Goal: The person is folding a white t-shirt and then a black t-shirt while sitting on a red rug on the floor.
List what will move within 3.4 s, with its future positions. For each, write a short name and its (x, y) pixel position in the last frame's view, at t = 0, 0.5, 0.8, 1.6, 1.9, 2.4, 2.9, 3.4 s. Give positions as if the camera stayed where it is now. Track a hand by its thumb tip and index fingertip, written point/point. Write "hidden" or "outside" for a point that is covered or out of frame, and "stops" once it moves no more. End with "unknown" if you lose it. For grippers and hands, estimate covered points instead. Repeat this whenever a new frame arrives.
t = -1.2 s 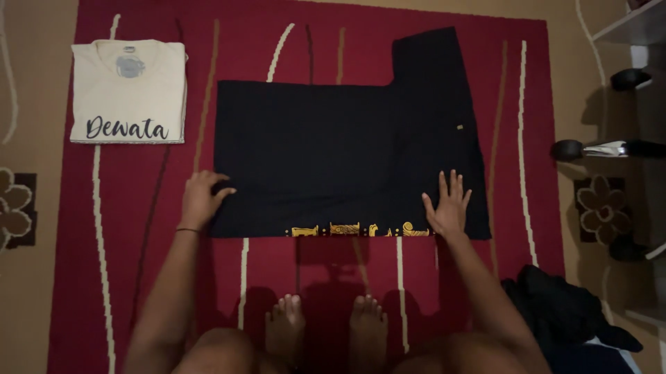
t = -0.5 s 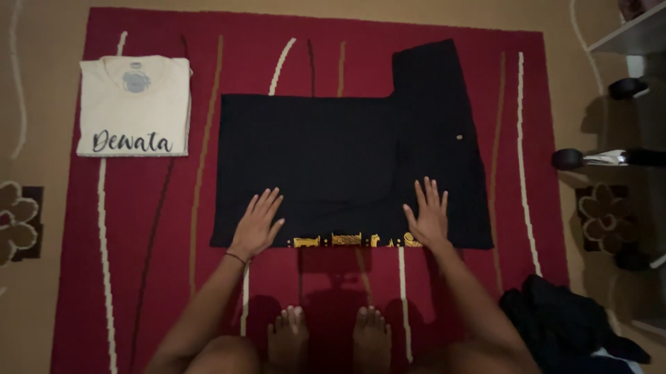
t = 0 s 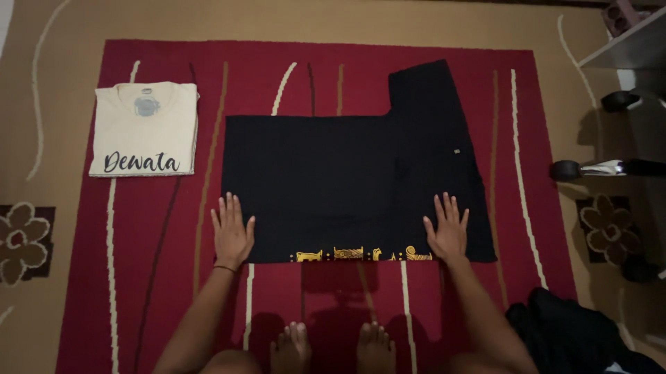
left hand: (255, 217)/(238, 194) (280, 233)/(272, 205) (256, 220)/(241, 197) (254, 220)/(239, 195) (271, 223)/(261, 195) (277, 235)/(279, 212) (261, 216)/(251, 190) (266, 224)/(256, 199)
right hand: (424, 216)/(438, 193) (412, 221)/(426, 195) (438, 219)/(456, 197) (420, 214)/(434, 189) (394, 213)/(414, 186) (420, 219)/(439, 195) (412, 210)/(430, 185) (449, 188)/(469, 173)

